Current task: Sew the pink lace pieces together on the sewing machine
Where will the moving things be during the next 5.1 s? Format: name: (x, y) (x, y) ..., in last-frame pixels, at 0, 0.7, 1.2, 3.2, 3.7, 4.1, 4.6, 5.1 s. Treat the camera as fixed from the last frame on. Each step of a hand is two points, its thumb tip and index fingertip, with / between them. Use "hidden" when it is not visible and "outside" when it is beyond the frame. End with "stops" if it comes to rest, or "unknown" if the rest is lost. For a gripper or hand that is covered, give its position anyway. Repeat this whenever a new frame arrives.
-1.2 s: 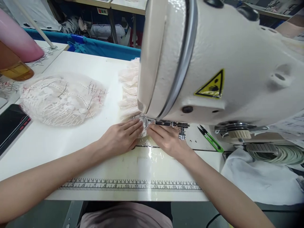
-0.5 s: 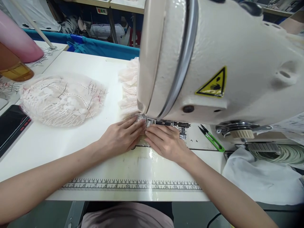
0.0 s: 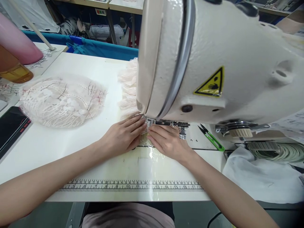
pale pink lace piece: (135, 119) (136, 118) (136, 119) (133, 113) (133, 113) (133, 113) (133, 113) hidden
pale pink lace piece: (62, 101) (62, 101) (62, 101) (55, 99) (139, 163) (143, 152) (141, 143) (142, 142)
left hand: (142, 134)/(147, 127) (145, 134)/(149, 124) (145, 136)/(150, 126) (83, 120)/(86, 109) (143, 161)/(148, 145) (148, 142)/(152, 129) (147, 136)/(150, 125) (146, 136)/(151, 124)
right hand: (150, 136)/(150, 133) (153, 134)/(151, 128) (152, 135)/(150, 128) (158, 134)/(150, 126) (160, 131)/(151, 127) (160, 133)/(150, 132) (157, 132)/(149, 124) (159, 131)/(150, 127)

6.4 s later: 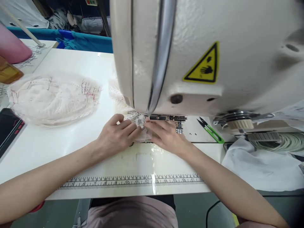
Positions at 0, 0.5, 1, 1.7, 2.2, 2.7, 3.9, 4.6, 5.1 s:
left hand: (133, 127)/(135, 132) (137, 129)/(144, 122) (139, 131)/(146, 122) (138, 132)/(146, 125) (135, 128)/(142, 123) (136, 129)/(141, 121) (137, 129)/(143, 123) (133, 128)/(138, 121) (137, 132)/(132, 135)
right hand: (152, 130)/(144, 127) (150, 130)/(144, 131) (152, 130)/(146, 131) (153, 129)/(144, 128) (149, 129)/(143, 129) (150, 129)/(146, 130) (154, 127)/(145, 122) (150, 128)/(145, 128) (144, 136)/(142, 140)

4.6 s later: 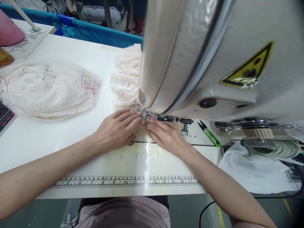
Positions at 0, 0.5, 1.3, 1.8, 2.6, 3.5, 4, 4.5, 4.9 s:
pale pink lace piece: (134, 118) (136, 121) (137, 121) (136, 121) (138, 125) (137, 122) (136, 118) (136, 116) (135, 114)
left hand: (135, 126)/(141, 120) (139, 132)/(134, 134) (136, 134)/(145, 122) (138, 134)/(145, 122) (142, 135)/(147, 121) (139, 133)/(146, 124) (138, 128)/(142, 120) (139, 129)/(144, 121) (140, 130)/(145, 120)
right hand: (152, 128)/(147, 127) (146, 136)/(145, 140) (144, 139)/(141, 142) (147, 137)/(144, 140) (152, 132)/(148, 135) (154, 131)/(148, 132) (149, 134)/(146, 129) (150, 132)/(147, 126) (153, 129)/(149, 122)

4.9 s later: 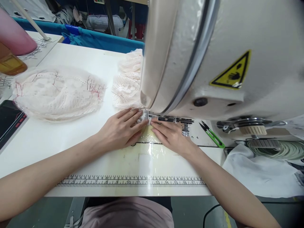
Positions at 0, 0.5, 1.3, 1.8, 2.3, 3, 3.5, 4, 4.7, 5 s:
pale pink lace piece: (137, 115) (137, 113) (134, 111) (132, 108) (130, 108) (128, 104) stops
pale pink lace piece: (59, 93) (59, 93) (59, 93) (59, 93) (59, 93) (59, 93) outside (137, 150) (142, 143) (140, 141)
left hand: (142, 131)/(147, 121) (142, 129)/(147, 121) (142, 128)/(147, 119) (142, 129)/(145, 119) (143, 130)/(145, 120) (78, 97)/(73, 100) unknown
right hand: (154, 130)/(151, 123) (155, 128)/(151, 120) (152, 131)/(149, 122) (151, 132)/(149, 120) (155, 128)/(154, 124) (162, 125)/(156, 125) (160, 127)/(155, 123) (162, 121)/(157, 119) (159, 126)/(150, 121) (160, 126)/(151, 122)

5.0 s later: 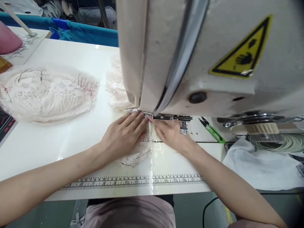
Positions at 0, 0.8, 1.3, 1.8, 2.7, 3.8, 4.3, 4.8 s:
pale pink lace piece: (137, 141) (136, 138) (134, 131) (138, 130) (139, 129) (136, 125) (137, 124) (138, 123)
left hand: (146, 131)/(149, 120) (147, 130)/(150, 119) (128, 163)/(134, 161) (141, 143)/(139, 138) (140, 141)/(146, 135) (132, 131)/(140, 127) (136, 133)/(146, 122) (138, 132)/(148, 123)
right hand: (158, 124)/(149, 120) (157, 123)/(147, 117) (162, 131)/(153, 138) (152, 137)/(150, 139) (153, 135)/(147, 136) (149, 133)/(141, 134) (152, 129)/(144, 130) (154, 127)/(147, 125)

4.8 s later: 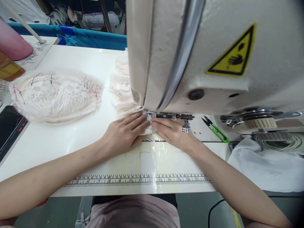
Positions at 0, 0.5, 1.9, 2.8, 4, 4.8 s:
pale pink lace piece: (141, 122) (140, 119) (139, 119) (138, 119) (138, 118) (135, 114)
left hand: (141, 132)/(151, 123) (144, 129)/(149, 120) (137, 126)/(146, 121) (141, 129)/(148, 120) (139, 128)/(147, 122) (141, 127)/(147, 121)
right hand: (157, 126)/(150, 124) (157, 123)/(152, 124) (151, 130)/(145, 131) (155, 127)/(150, 126) unknown

